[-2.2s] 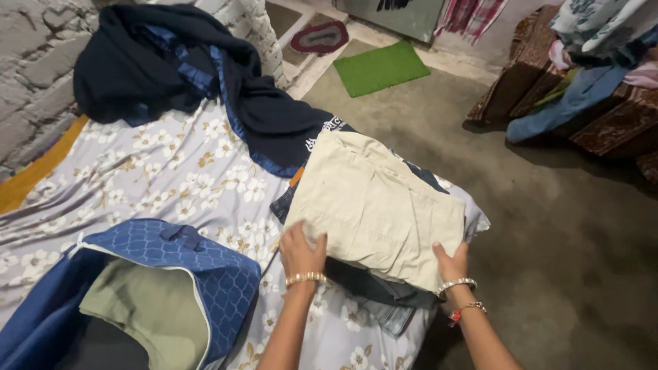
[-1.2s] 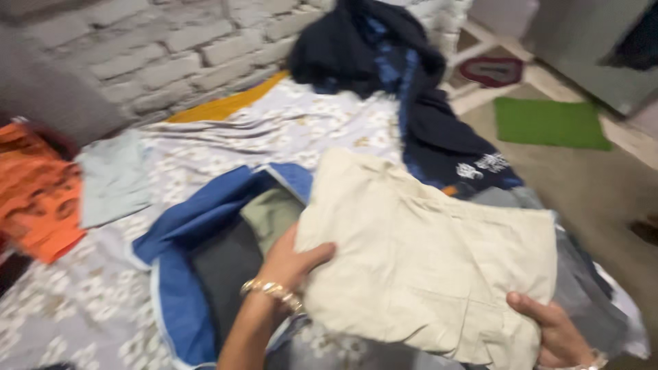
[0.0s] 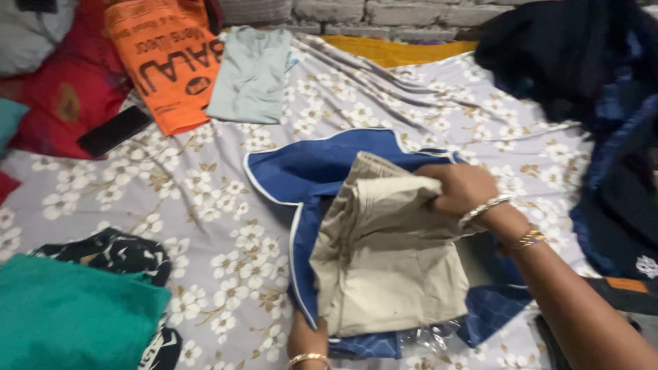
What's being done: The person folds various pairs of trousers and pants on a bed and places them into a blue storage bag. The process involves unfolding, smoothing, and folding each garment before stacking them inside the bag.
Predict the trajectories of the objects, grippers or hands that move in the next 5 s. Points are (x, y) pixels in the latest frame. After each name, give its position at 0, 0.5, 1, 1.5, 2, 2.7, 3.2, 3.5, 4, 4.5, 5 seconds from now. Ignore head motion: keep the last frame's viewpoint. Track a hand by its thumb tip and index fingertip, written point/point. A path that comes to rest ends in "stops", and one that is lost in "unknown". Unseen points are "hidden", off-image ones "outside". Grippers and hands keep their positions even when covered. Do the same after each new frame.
beige folded trousers: (389, 255) (423, 202) (378, 245) (375, 254) (374, 256) (376, 245) (381, 245) (378, 247) (381, 242) (361, 251) (363, 252)
blue zippered storage bag: (396, 247) (393, 275) (400, 254) (397, 251) (397, 245) (401, 231) (398, 244) (391, 245) (396, 244) (384, 248) (381, 239)
left hand: (323, 318)/(304, 308) (308, 311)/(295, 299) outside/(349, 361) (329, 304)/(330, 301) (299, 183)/(297, 199) (318, 174)/(265, 161) (321, 328)/(299, 292) (321, 326)/(303, 294) (317, 327)/(302, 293) (310, 328)/(283, 288) (355, 235)/(336, 202)
right hand: (428, 202)/(417, 176) (500, 242)/(483, 232) (397, 290)/(385, 287) (379, 313)/(369, 320) (393, 304)/(408, 298) (342, 258)/(333, 219) (363, 331)/(343, 291) (352, 317)/(333, 290) (357, 308)/(348, 273) (339, 340)/(328, 303) (368, 273)/(372, 228)

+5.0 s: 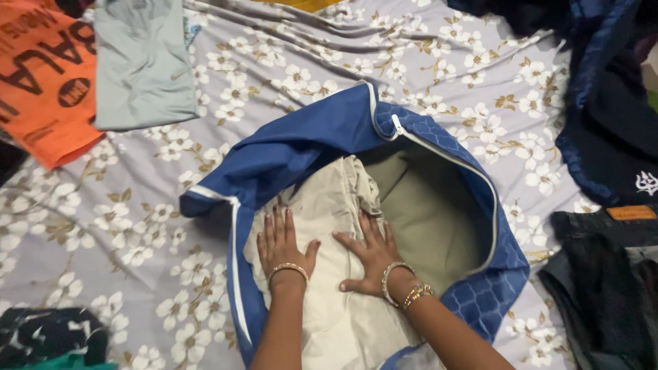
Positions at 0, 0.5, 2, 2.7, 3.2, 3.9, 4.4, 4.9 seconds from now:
beige folded trousers: (331, 262) (335, 260) (320, 250) (311, 243) (315, 250) (328, 253) (324, 209) (324, 209)
grey folded jeans: (648, 293) (648, 293) (648, 293) (648, 293) (648, 293) (648, 293) (648, 293) (631, 302)
blue zippered storage bag: (365, 236) (365, 236) (365, 236) (365, 236) (365, 236) (349, 234) (313, 184) (313, 184)
left hand: (317, 242)/(285, 209) (347, 174)/(332, 145) (375, 196)/(363, 164) (373, 195)/(362, 164) (375, 194)/(361, 163) (440, 348)/(428, 281) (507, 337)/(503, 308) outside
right hand: (341, 289)/(335, 232) (384, 202)/(377, 172) (377, 204)/(374, 166) (378, 203)/(374, 165) (376, 202)/(373, 165) outside/(470, 333) outside outside

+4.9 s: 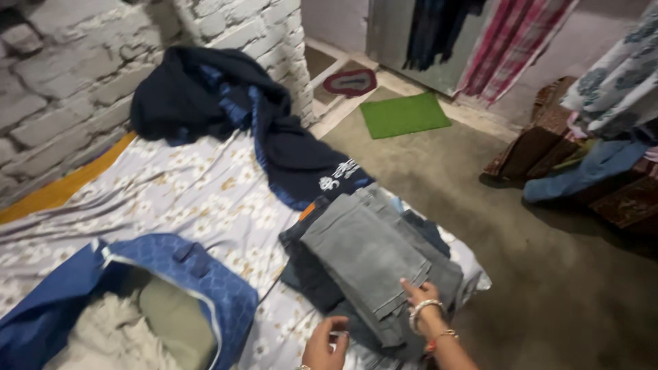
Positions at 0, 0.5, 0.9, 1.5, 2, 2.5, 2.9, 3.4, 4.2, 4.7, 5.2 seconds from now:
grey folded jeans: (370, 262) (375, 258) (384, 259) (383, 262) (387, 258) (400, 279) (245, 358) outside outside outside outside
blue zippered storage bag: (134, 308) (134, 308) (134, 308) (134, 308) (134, 308) (134, 308) (134, 308) (134, 308) (127, 353) (158, 337) (81, 358)
left hand: (345, 334)/(344, 316) (368, 303)/(362, 286) (346, 260)/(341, 265) (335, 254)/(304, 249) (354, 268)/(318, 284) (338, 272)/(362, 277) (175, 355)/(210, 344) (53, 368)/(72, 356) outside outside outside
right hand: (403, 277)/(420, 280) (423, 271)/(418, 273) (435, 299)/(439, 292) (430, 304)/(450, 299) (433, 302)/(454, 303) (416, 289)/(428, 262) outside/(294, 326) outside/(154, 369) outside outside outside

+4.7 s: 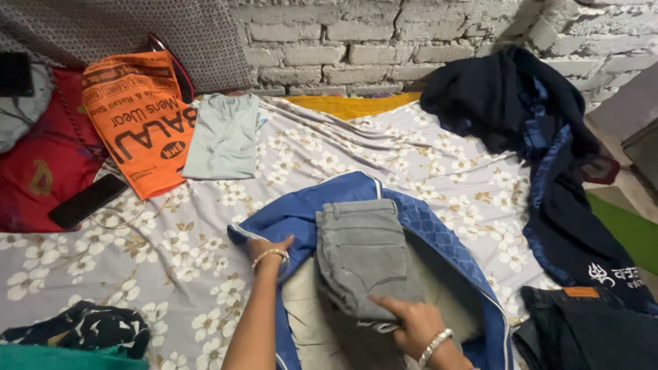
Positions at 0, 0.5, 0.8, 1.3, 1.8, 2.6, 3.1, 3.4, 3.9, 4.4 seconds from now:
grey folded jeans: (365, 262) (356, 287) (355, 287) (358, 265) (338, 292) (338, 289) (342, 282) (348, 269) (342, 288) (345, 281)
blue zippered storage bag: (380, 277) (381, 267) (383, 278) (383, 278) (383, 278) (378, 283) (391, 261) (395, 246) (368, 268) (368, 268)
left hand: (290, 233)/(251, 236) (267, 200)/(244, 188) (332, 289)/(299, 282) (298, 251)/(336, 259) (304, 298)/(296, 283) (292, 363)/(291, 353) (288, 220)/(256, 224) (282, 216)/(281, 223) (327, 268)/(286, 240) outside/(550, 351)
right hand: (399, 324)/(369, 294) (381, 358)/(358, 348) (378, 356)/(352, 351) (394, 296)/(359, 274) (348, 364)/(335, 352) outside/(307, 361) (299, 295)/(294, 240) (298, 312)/(291, 258) (328, 304)/(321, 274) outside/(606, 361)

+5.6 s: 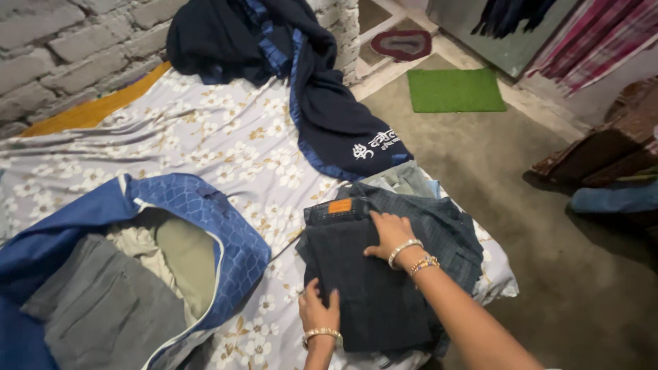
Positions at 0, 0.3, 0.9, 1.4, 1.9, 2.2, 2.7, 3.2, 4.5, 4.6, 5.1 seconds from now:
black jeans with round print: (365, 277) (362, 274) (343, 293) (278, 308) (231, 278) (224, 274) outside outside outside outside outside
left hand: (335, 290)/(314, 279) (325, 274)/(300, 270) (275, 323)/(265, 311) outside outside unknown
right hand: (365, 246)/(371, 210) (345, 351)/(338, 321) (316, 269)/(316, 237) outside unknown

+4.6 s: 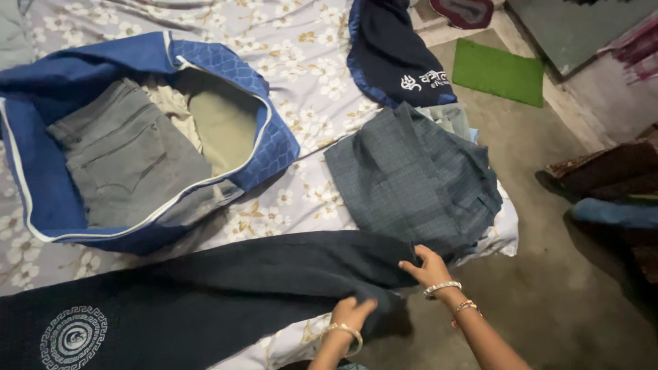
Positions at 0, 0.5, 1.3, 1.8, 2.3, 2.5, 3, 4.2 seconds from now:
black jeans with round print: (211, 298) (225, 288) (211, 289) (194, 308) (210, 315) (217, 315) (122, 349) (59, 347)
left hand: (375, 301)/(363, 308) (400, 269)/(393, 259) (357, 286)/(352, 276) (295, 317)/(293, 299) (283, 342)/(291, 334) (291, 347)/(275, 308) (132, 361)/(190, 317) (135, 330)/(141, 312)
right hand: (402, 263)/(415, 245) (429, 231)/(418, 233) (392, 260)/(405, 251) (394, 259)/(415, 243) (427, 247)/(432, 242) (431, 239)/(429, 238) (225, 314)/(244, 307) (145, 329)/(160, 306)

